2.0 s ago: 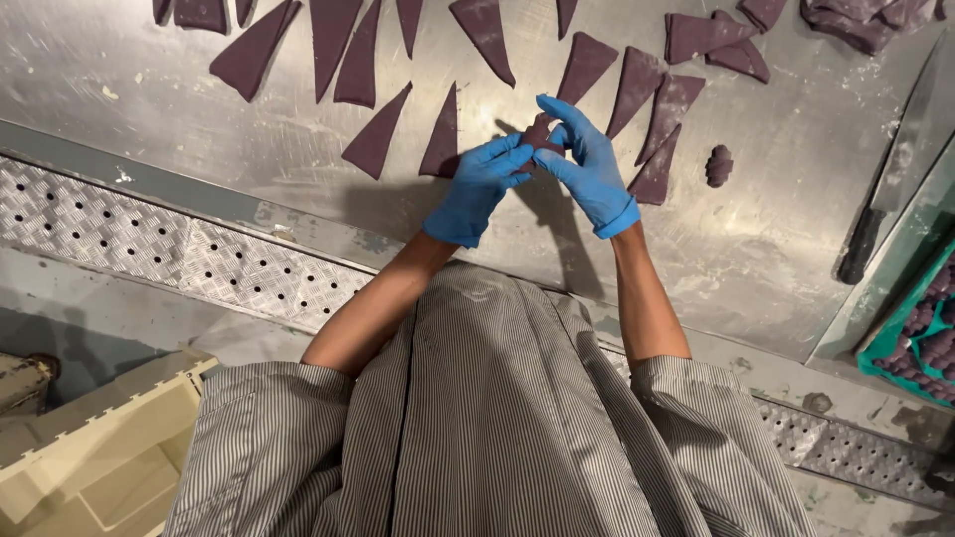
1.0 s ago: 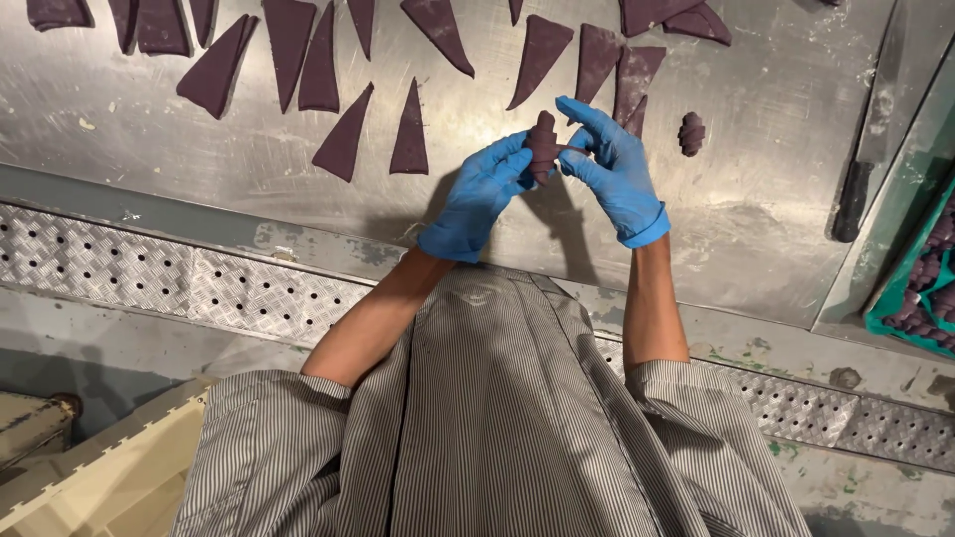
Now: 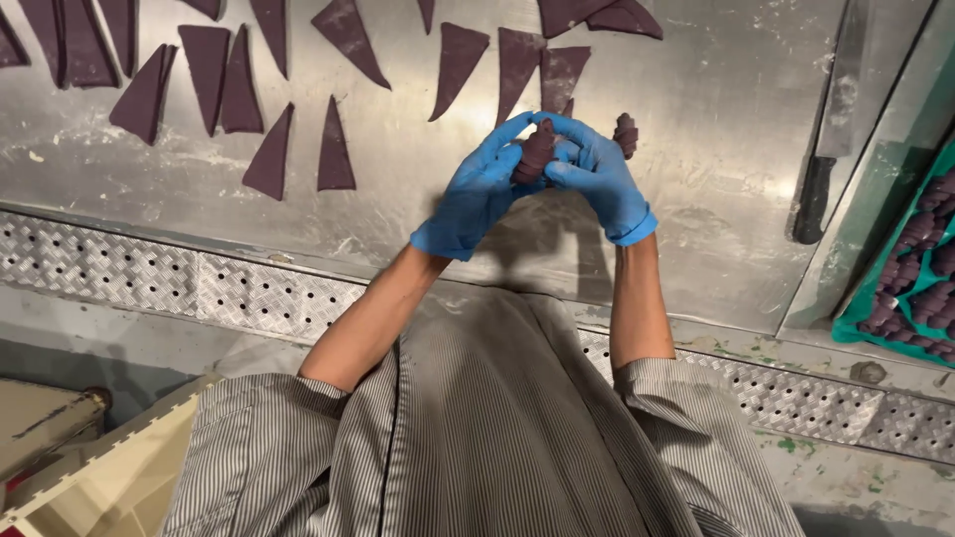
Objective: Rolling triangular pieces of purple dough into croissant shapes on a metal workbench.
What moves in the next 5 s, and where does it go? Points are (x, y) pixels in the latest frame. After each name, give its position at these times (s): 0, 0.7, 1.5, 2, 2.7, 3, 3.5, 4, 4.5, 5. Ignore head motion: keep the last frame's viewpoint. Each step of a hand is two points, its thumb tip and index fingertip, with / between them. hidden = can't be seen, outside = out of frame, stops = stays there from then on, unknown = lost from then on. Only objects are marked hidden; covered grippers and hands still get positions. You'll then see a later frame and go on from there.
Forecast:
rolled purple dough croissant: (534, 154) (672, 137) (684, 124) stops
purple dough piece: (537, 151) (529, 161) (539, 164) (525, 173) (448, 137) (460, 145) (456, 168) (449, 168) (445, 146) (443, 139)
flour-dusted purple dough piece: hidden hidden hidden (544, 170) (813, 13) (714, 44) stops
left hand: (515, 153)/(539, 120) (524, 180)/(504, 166) (536, 183)/(537, 147) (507, 175)/(521, 152) (434, 145)/(436, 120) (451, 181)/(450, 151) (448, 182)/(448, 172) (436, 195)/(436, 209) (447, 214)/(437, 188) (463, 237)/(457, 179)
right hand: (548, 167)/(538, 119) (651, 150)/(672, 160) (544, 194)/(547, 159) (564, 163)/(551, 172) (788, 4)/(780, 23) (489, 128)/(445, 153) (442, 141)/(421, 149) (443, 136)/(432, 142) (438, 127)/(429, 133) (438, 88)/(428, 96)

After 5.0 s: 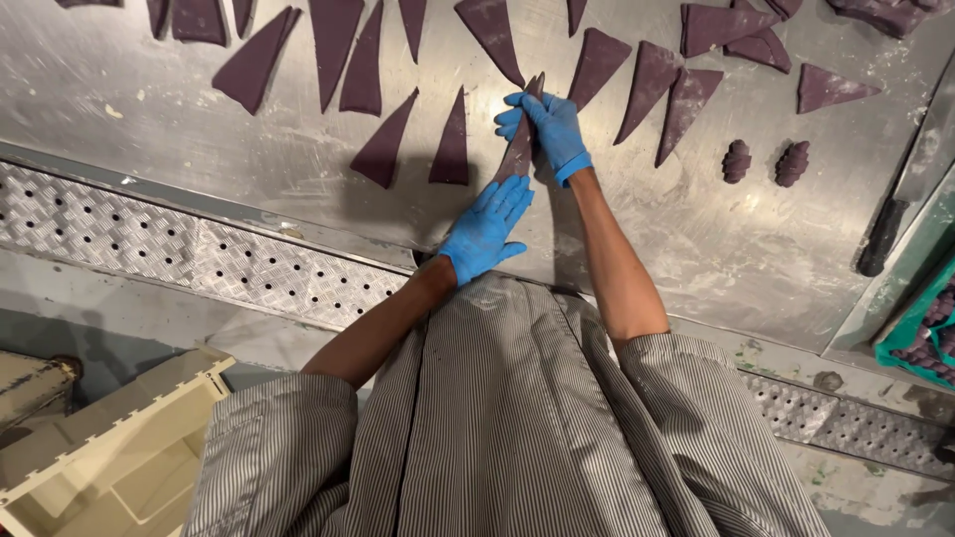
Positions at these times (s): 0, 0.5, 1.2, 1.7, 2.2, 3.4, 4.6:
purple dough piece: (519, 146) (524, 126) (520, 164) (521, 170) (523, 168) (522, 161) (524, 168)
left hand: (525, 247)/(528, 189) (528, 251)/(533, 191) (483, 193)/(476, 195) (496, 194)/(485, 196) (503, 195)/(502, 177) (508, 209)/(494, 193) (518, 186)/(514, 170)
right hand: (524, 93)/(509, 99) (548, 11)/(528, 22) (531, 218)/(533, 203) (527, 217)/(531, 208) (536, 208)/(539, 198) (515, 213)/(531, 202) (524, 191)/(531, 176)

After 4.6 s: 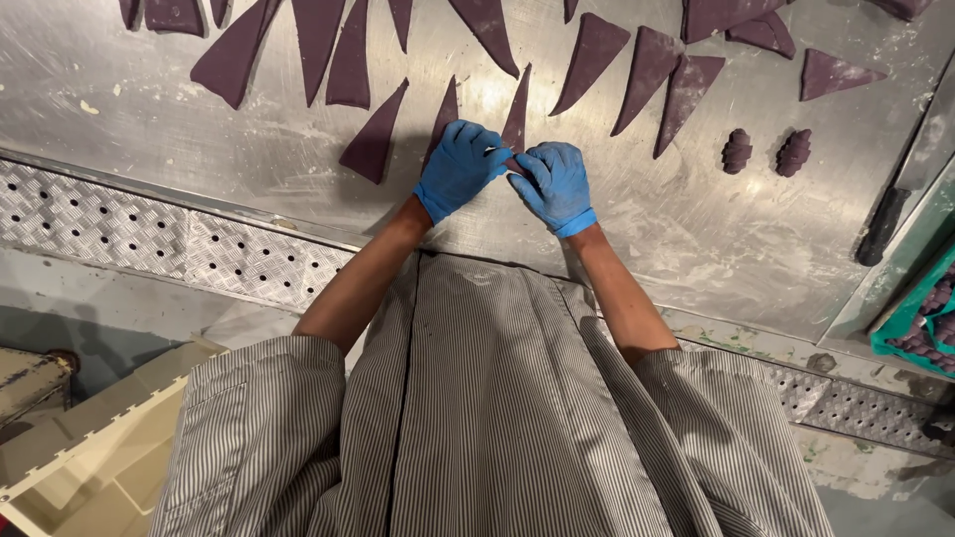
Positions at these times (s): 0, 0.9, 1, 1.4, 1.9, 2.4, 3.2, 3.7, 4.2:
purple dough piece: (513, 149) (510, 123) (513, 101) (518, 103) (521, 134) (553, 155) (689, 156) (748, 84) (745, 74)
flour-dusted purple dough piece: (833, 75) (833, 75) (833, 75) (833, 75) (833, 75) (833, 75) (833, 75) (833, 75) (811, 35)
left hand: (508, 168)/(504, 152) (514, 141)/(515, 102) (514, 142)/(528, 98) (511, 124)/(517, 116) (515, 137)/(522, 118) (542, 159)/(559, 137) (635, 156)/(655, 134) (615, 145)/(624, 130) (545, 144)/(563, 146)
right hand: (513, 172)/(519, 156) (511, 139)/(519, 114) (510, 135)/(517, 116) (523, 124)/(551, 72) (539, 139)/(553, 82) (564, 159)/(577, 106) (661, 164)/(652, 131) (711, 89)/(721, 101) (756, 56)/(780, 44)

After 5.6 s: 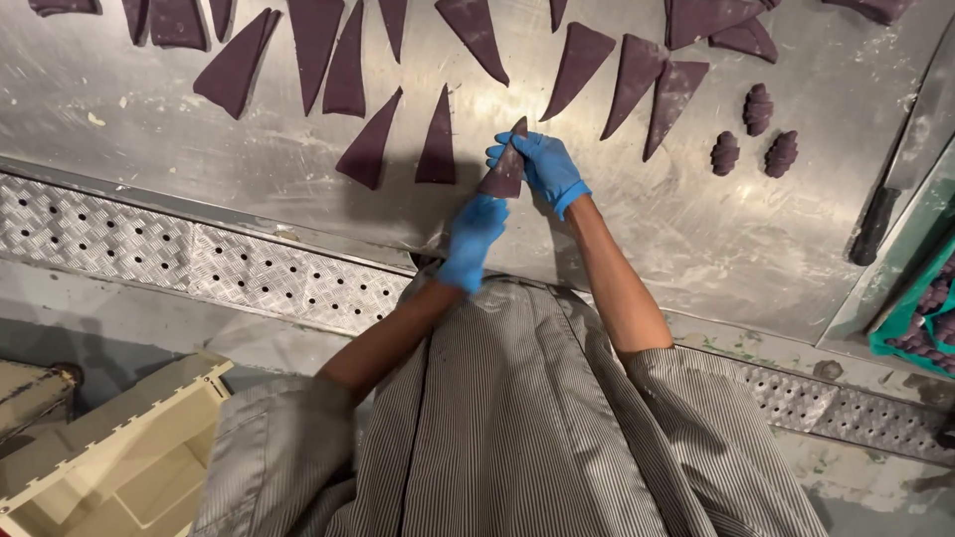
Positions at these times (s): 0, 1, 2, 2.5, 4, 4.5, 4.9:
flour-dusted purple dough piece: (507, 166) (508, 104) (522, 142) (521, 140) (518, 136) stops
left hand: (485, 212)/(491, 197) (534, 225)/(520, 165) (493, 181)/(490, 173) (490, 177)/(495, 174) (510, 173)/(495, 158) (504, 158)/(505, 153) (521, 149)/(515, 131)
right hand: (518, 138)/(502, 140) (511, 16)/(495, 23) (536, 191)/(538, 176) (534, 188)/(536, 176) (520, 177)/(531, 161) (522, 173)/(526, 154) (522, 159)/(525, 140)

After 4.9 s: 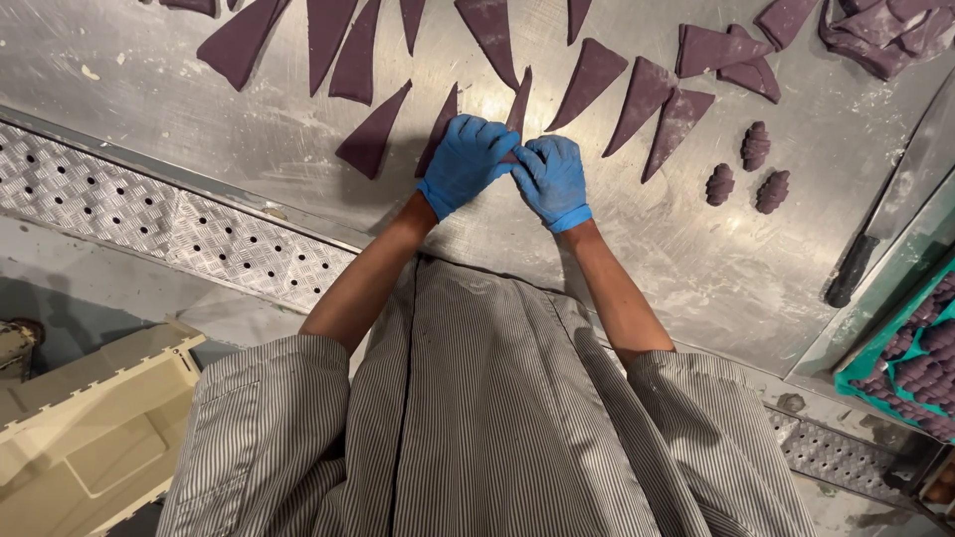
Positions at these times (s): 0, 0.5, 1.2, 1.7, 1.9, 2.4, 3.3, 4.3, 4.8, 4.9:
flour-dusted purple dough piece: (515, 143) (512, 134) (512, 123) (530, 155) (541, 162) (550, 166) (667, 191) (830, 148) stops
purple dough triangle: (645, 97) (645, 97) (645, 97) (645, 97) (645, 97) (645, 97) (645, 97) (604, 84) (613, 145) (611, 150)
left hand: (513, 159)/(508, 142) (514, 151)/(509, 121) (498, 121)/(509, 113) (516, 153)/(536, 145) (519, 160)/(538, 141) (539, 168)/(555, 151) (627, 185)/(639, 154) (614, 65)/(609, 57) (614, 149)/(606, 144) (607, 172)/(605, 165)
right hand: (512, 170)/(517, 151) (511, 154)/(518, 131) (523, 125)/(540, 70) (544, 158)/(553, 103) (553, 160)/(564, 106) (560, 168)/(573, 117) (646, 201)/(637, 179) (774, 205)/(786, 204) (601, 164)/(588, 158) (594, 164)/(582, 165)

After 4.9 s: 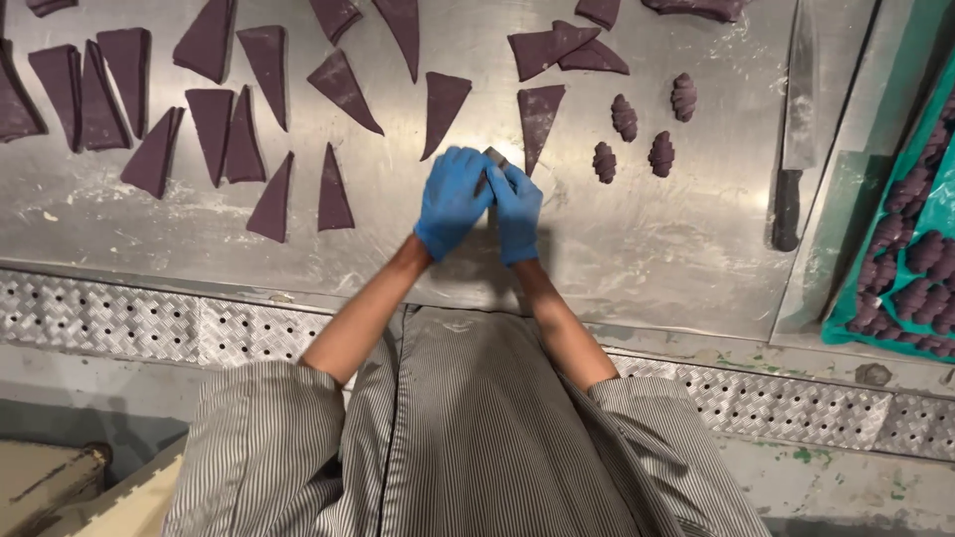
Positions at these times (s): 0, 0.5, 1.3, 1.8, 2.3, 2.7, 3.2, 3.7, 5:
purple dough triangle: (492, 160) (470, 210) (470, 221) (465, 200) (440, 182) (372, 196) (382, 202) (396, 185) (409, 194)
purple dough triangle: hidden hidden hidden (493, 195) (511, 180) (657, 44) (562, 29) stops
left hand: (493, 180)/(488, 174) (483, 221)/(480, 196) (470, 211)/(479, 193) (467, 199)/(474, 190) (434, 189)/(442, 178) (356, 206)/(370, 188) (375, 206)/(377, 189) (418, 215)/(362, 178) (420, 217)/(440, 237)
right hand: (496, 174)/(489, 177) (498, 212)/(488, 211) (499, 211)/(489, 216) (488, 198)/(483, 200) (541, 177)/(533, 177) (697, 25)/(678, 17) (470, 157)/(467, 183) (422, 164)/(418, 167) (419, 168)/(412, 166)

